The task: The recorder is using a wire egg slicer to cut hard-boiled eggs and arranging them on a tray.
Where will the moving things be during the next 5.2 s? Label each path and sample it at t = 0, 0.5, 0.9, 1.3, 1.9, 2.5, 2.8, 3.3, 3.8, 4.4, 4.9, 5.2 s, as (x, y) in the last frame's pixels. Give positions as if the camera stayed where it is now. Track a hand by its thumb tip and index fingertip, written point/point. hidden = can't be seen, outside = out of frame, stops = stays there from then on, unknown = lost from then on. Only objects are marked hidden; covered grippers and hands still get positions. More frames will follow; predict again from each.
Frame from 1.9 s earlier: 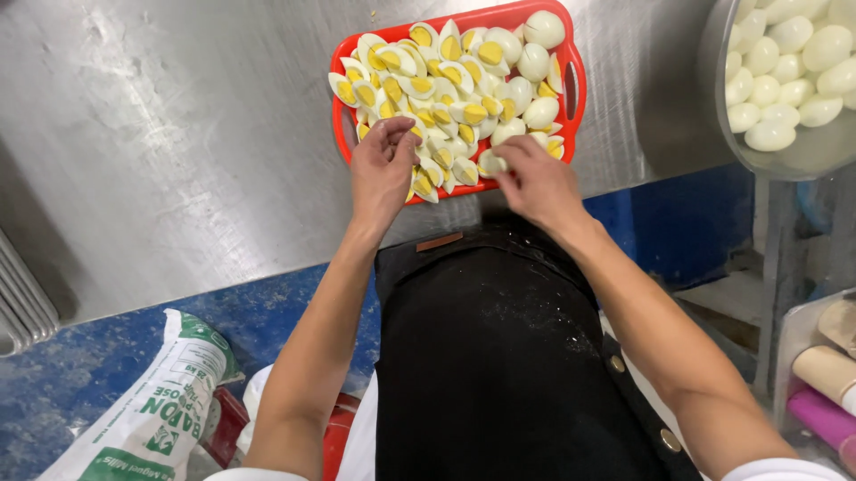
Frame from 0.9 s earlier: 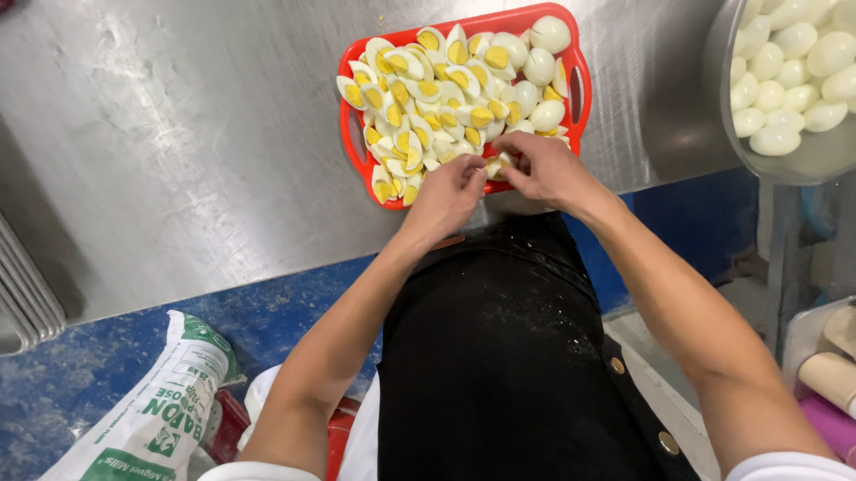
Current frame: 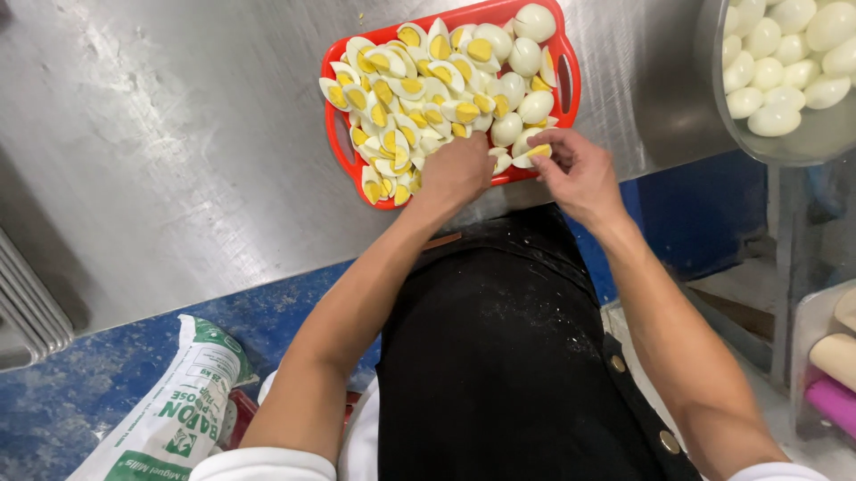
peeled hard-boiled egg: (535, 107) (535, 107) (535, 107) (535, 107) (535, 107) (535, 107) (535, 107) (535, 107) (535, 107) (541, 125) (546, 139) (526, 146)
hard-boiled egg wedge: (531, 156) (494, 148) (495, 145) (497, 142) (487, 159) (480, 157) (488, 165) (488, 165) hidden hidden hidden hidden
left hand: (495, 159)/(476, 154) (459, 155)/(447, 162) (486, 163)/(462, 156) (492, 161)/(472, 165) (457, 186)/(443, 187) (482, 180)/(476, 166) (474, 179)/(459, 161) (482, 177)/(472, 163) (445, 164)/(440, 162) (475, 184)/(472, 178) (515, 197)/(508, 191) (524, 216)/(519, 214)
right hand: (533, 159)/(534, 142) (490, 155)/(493, 140) (504, 155)/(511, 140) (500, 154)/(505, 134) (493, 147)/(485, 135) (483, 157)/(487, 141) (515, 145)/(524, 123) (536, 107)/(537, 86) (518, 145)/(513, 113) (511, 152)/(514, 144) (527, 148)/(553, 121) (519, 156)/(534, 127)

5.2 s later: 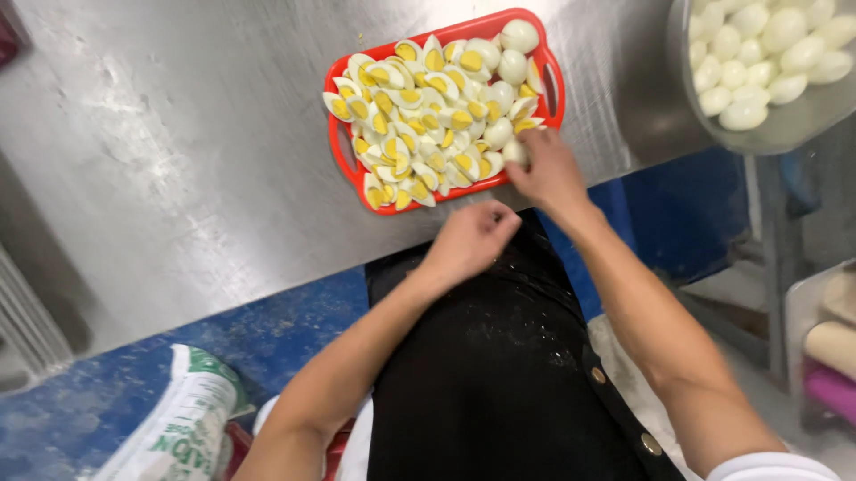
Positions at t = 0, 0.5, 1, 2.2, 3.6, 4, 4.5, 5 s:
peeled hard-boiled egg: (515, 154) (473, 184) (433, 191) (408, 221) (416, 213) (435, 181) hidden hidden
peeled hard-boiled egg: (498, 132) (498, 132) (498, 132) (498, 132) (498, 132) (498, 132) (326, 195) (342, 192)
left hand: (514, 220)/(509, 219) (460, 189)/(465, 178) (427, 186)/(432, 176) (424, 220)/(426, 205) (417, 213)/(414, 203) (427, 209)/(429, 187) (418, 214)/(416, 199) (412, 219)/(412, 208)
right hand: (508, 163)/(523, 135) (466, 193)/(471, 163) (442, 194)/(437, 174) (418, 207)/(415, 187) (447, 177)/(454, 163) (437, 190)/(440, 169) (414, 185)/(397, 165) (415, 174)/(405, 161)

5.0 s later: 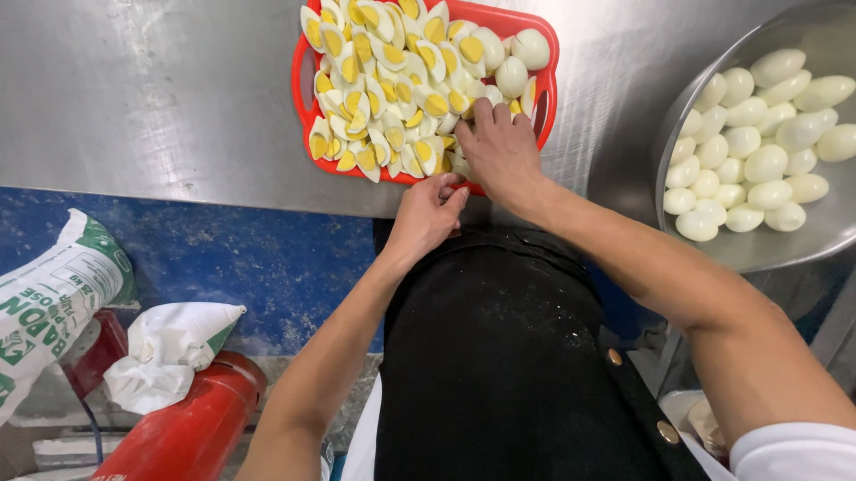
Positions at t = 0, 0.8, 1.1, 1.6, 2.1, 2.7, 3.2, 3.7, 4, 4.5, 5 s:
peeled hard-boiled egg: (483, 140) (506, 143) (485, 167) (483, 147) hidden hidden hidden hidden hidden hidden hidden
peeled hard-boiled egg: (488, 100) (488, 100) (488, 100) (488, 100) (488, 100) (488, 100) (488, 100) (481, 112) (482, 110) (487, 109) (491, 134)
left hand: (465, 192)/(461, 181) (468, 166)/(471, 157) (483, 168)/(484, 155) (474, 159)/(474, 150) (473, 145)/(463, 132) (453, 161)/(448, 157) (455, 162)/(450, 156) (456, 166)/(452, 159) (458, 166)/(454, 159) (466, 164)/(459, 158) (480, 128)/(487, 113)
right hand: (478, 148)/(473, 130) (499, 154)/(507, 117) (486, 176)/(481, 142) (501, 144)/(501, 127) (529, 121)/(536, 113) (481, 91)/(499, 67) (475, 142)/(488, 127) (497, 124)/(474, 96) (492, 129)/(476, 94) (492, 131)/(488, 93) (485, 152)/(489, 118)

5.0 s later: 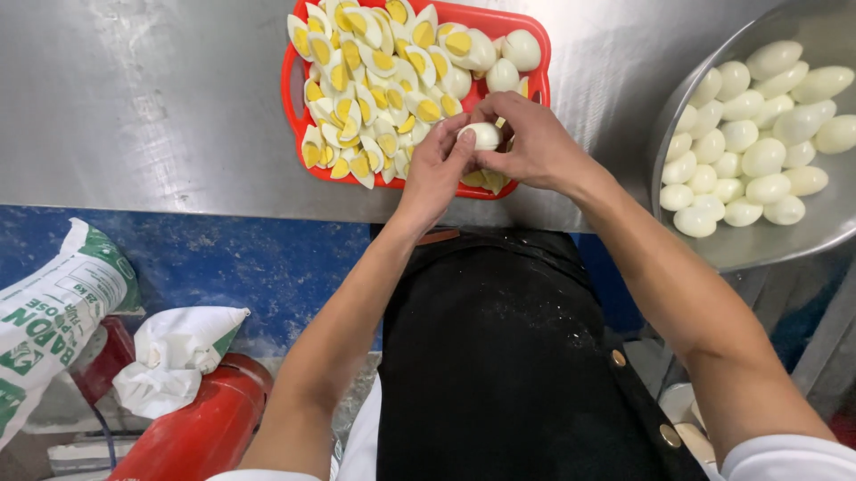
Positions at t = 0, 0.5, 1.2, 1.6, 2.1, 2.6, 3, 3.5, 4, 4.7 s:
peeled hard-boiled egg: (480, 136) (479, 140) (453, 152) (434, 174) (437, 175) (435, 175) (436, 177) (439, 176) (451, 165) (466, 167)
hard-boiled egg wedge: hidden hidden (481, 130) (482, 99) (473, 102) (474, 103) (469, 99) (474, 101) hidden hidden
left hand: (468, 132)/(476, 116) (472, 137)/(479, 128) (482, 143)/(480, 138) (458, 159)/(459, 158) (460, 158)/(460, 158) (459, 159)/(460, 156) (460, 161)/(459, 159) (463, 161)/(463, 158) (453, 166)/(462, 137) (468, 166)/(469, 143)
right hand: (474, 155)/(477, 121) (465, 163)/(477, 129) (491, 127)/(485, 130) (485, 111)/(484, 104) (469, 119)/(473, 93) (487, 110)/(490, 99) (477, 120)/(467, 100) (482, 110)/(489, 94) (478, 123)/(485, 104) (478, 159)/(474, 148)

